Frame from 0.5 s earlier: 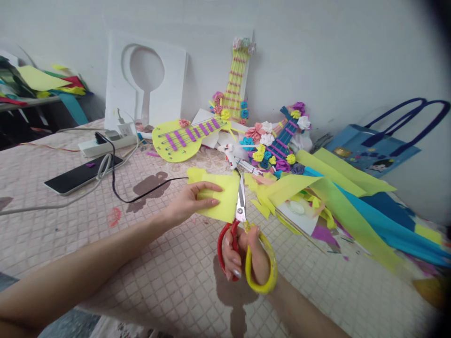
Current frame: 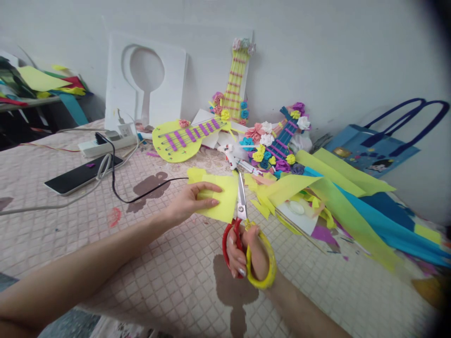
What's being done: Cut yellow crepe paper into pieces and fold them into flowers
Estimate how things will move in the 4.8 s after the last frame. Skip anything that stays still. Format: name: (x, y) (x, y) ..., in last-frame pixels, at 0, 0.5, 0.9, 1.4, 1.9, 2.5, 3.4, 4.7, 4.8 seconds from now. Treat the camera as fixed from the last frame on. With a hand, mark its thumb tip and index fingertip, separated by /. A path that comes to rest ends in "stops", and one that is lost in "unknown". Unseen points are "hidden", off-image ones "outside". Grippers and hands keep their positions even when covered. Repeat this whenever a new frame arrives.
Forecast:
scissors with red and yellow handles: (243, 221) (263, 208) (261, 207) (263, 205) (265, 205) (267, 205) (270, 204) (249, 210) (250, 209)
yellow crepe paper piece: (219, 198) (223, 207) (225, 207) (229, 226) (231, 216) (231, 216) (230, 209) (229, 230) (231, 230)
left hand: (219, 203)/(220, 193) (223, 210)/(224, 201) (212, 195)/(215, 190) (215, 197)/(217, 187) (224, 211)/(222, 208) (222, 209)/(222, 205) (221, 205)/(218, 203) (225, 204)/(228, 208) (229, 211)/(227, 216)
right hand: (260, 225)/(234, 242) (242, 215)/(248, 220) (240, 216)/(248, 217) (243, 218)/(247, 216) unknown

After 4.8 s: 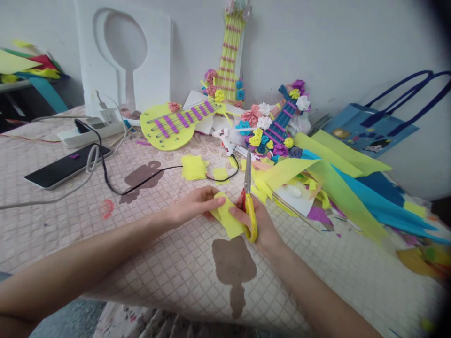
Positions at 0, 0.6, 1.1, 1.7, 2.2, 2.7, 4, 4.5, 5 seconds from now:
yellow crepe paper piece: (228, 216) (224, 212) (226, 221) (222, 216) (215, 205) (220, 222) (215, 209) (215, 208) (220, 203)
left hand: (225, 197)/(224, 202) (222, 206)/(218, 199) (225, 212)/(223, 205) (222, 199)/(213, 204) (214, 188)/(207, 193) (226, 206)/(220, 210) (221, 190)/(209, 201) (216, 191)/(213, 197) (223, 198)/(222, 195)

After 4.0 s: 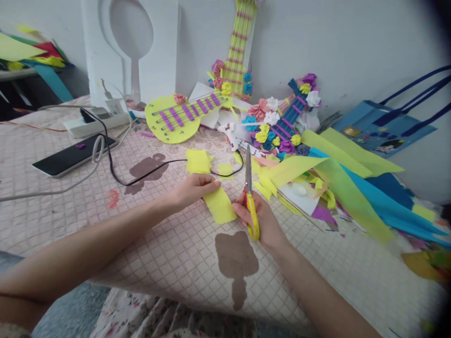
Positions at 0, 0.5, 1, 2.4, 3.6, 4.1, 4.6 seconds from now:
yellow crepe paper piece: (219, 204) (220, 202) (224, 198) (224, 209) (222, 215) (220, 214) (219, 213)
left hand: (226, 184)/(213, 195) (221, 185)/(217, 192) (229, 192)/(227, 190) (231, 203)/(227, 192) (231, 205)/(228, 194) (232, 205)/(230, 195) (228, 186)/(226, 186)

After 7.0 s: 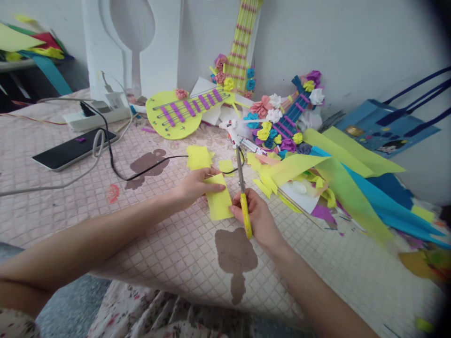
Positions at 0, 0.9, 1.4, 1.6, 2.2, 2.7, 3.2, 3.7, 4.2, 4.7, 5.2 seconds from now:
scissors with red and yellow handles: (243, 193) (244, 192) (240, 197) (241, 195) (253, 188) (253, 190) (228, 212) (228, 210) (254, 191) stops
yellow crepe paper piece: (218, 197) (219, 198) (216, 193) (215, 193) (227, 195) (218, 174) (205, 157) (198, 148) (211, 167) (209, 178) (206, 178)
left hand: (229, 187)/(224, 178) (230, 190)/(225, 179) (226, 185)/(220, 175) (225, 184)/(219, 174) (229, 180)/(233, 188) (221, 174)/(218, 156) (206, 153)/(208, 153) (191, 138)/(196, 137) (214, 170)/(214, 152) (214, 180)/(210, 179) (209, 183)/(209, 178)
right hand: (229, 207)/(240, 203) (228, 206)/(239, 201) (224, 212)/(238, 205) (225, 210)/(238, 204) (234, 201)/(244, 198) (251, 196)/(238, 200) (246, 211)/(215, 233) (245, 209)/(213, 231) (247, 193)/(241, 202) (243, 197)/(238, 202) (242, 196)/(236, 204)

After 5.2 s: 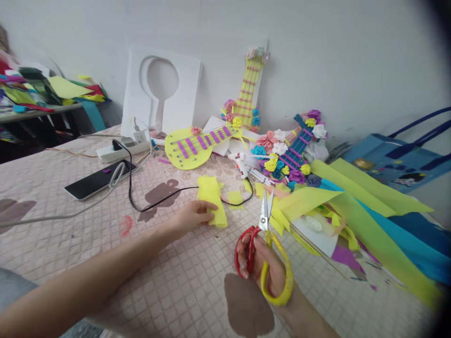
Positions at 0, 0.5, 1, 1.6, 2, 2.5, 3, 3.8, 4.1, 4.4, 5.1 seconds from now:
scissors with red and yellow handles: (264, 233) (262, 229) (261, 227) (262, 227) (270, 228) (261, 221) (271, 216) (269, 216) (269, 216) (263, 218) (258, 222)
yellow crepe paper piece: (216, 212) (215, 209) (214, 208) (216, 211) (232, 224) (229, 214) (236, 233) (230, 239) (230, 240) (231, 236) (230, 232)
left hand: (219, 217)/(219, 211) (214, 208)/(215, 208) (211, 204)/(213, 207) (212, 206)/(215, 208) (228, 229)/(232, 224) (236, 216)/(230, 199) (243, 239)/(240, 210) (245, 237)/(242, 229) (245, 238)/(241, 229) (244, 234)/(240, 225) (243, 230)/(240, 222)
right hand: (255, 238)/(248, 245) (256, 237)/(248, 242) (255, 237)/(248, 242) (256, 236)/(248, 242) (251, 237)/(252, 242) (243, 233)/(251, 231) (251, 227)/(258, 225) (250, 226)/(258, 227) (250, 226)/(258, 225) (245, 231)/(253, 231) (238, 236)/(250, 231)

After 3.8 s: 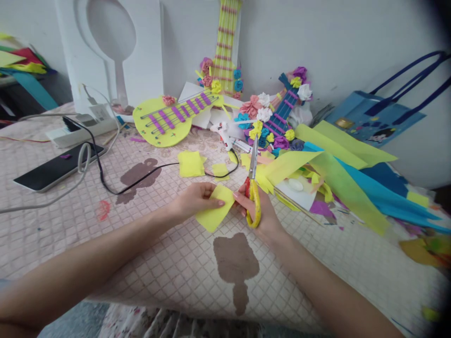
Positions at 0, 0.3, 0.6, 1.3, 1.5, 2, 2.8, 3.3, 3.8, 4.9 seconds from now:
scissors with red and yellow handles: (252, 181) (252, 181) (246, 184) (241, 188) (241, 187) (237, 189) (230, 192) (231, 189) (229, 193) (241, 192)
yellow crepe paper piece: (215, 207) (215, 208) (215, 205) (214, 201) (213, 199) (213, 195) (210, 189) (210, 186) (208, 194) (207, 180)
left hand: (228, 204)/(226, 197) (229, 204)/(226, 197) (227, 201)/(225, 194) (226, 197)/(224, 190) (225, 195)/(222, 188) (222, 190)/(220, 185) (218, 184)/(216, 182) (217, 183)/(215, 181) (221, 184)/(219, 187) (209, 177)/(207, 164)
right hand: (233, 193)/(242, 193) (233, 193)/(242, 192) (229, 198)/(237, 197) (222, 203)/(234, 198) (221, 205)/(232, 199) (217, 208)/(230, 199) (212, 211)/(225, 201) (214, 206)/(226, 200) (212, 210)/(224, 203) (235, 199)/(228, 206)

